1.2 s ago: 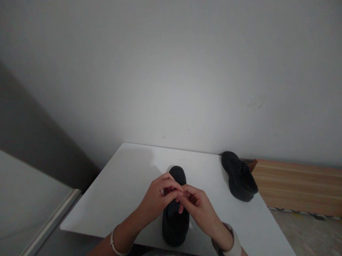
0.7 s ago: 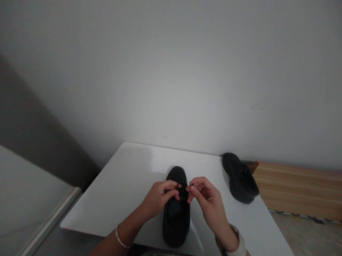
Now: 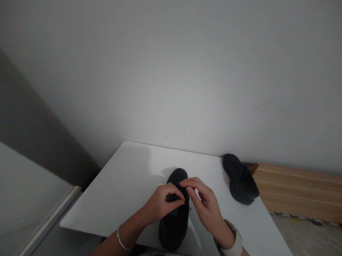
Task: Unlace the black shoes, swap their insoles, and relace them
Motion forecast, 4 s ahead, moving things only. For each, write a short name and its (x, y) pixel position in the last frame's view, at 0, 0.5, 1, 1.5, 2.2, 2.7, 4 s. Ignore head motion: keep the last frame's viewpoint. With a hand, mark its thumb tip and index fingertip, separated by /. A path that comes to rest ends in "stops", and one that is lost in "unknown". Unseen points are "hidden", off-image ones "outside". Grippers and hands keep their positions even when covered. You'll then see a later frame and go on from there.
left hand: (184, 201)/(186, 200) (182, 196)/(186, 198) (177, 194)/(174, 198) (183, 193)/(180, 189) (183, 196)/(185, 197) (178, 200)/(181, 202) (173, 193)/(174, 196)
right hand: (187, 188)/(181, 187) (185, 194)/(180, 191) (192, 195)/(188, 196) (192, 197)/(188, 199) (186, 199)/(186, 200) (189, 197)/(185, 198) (189, 195)/(186, 197)

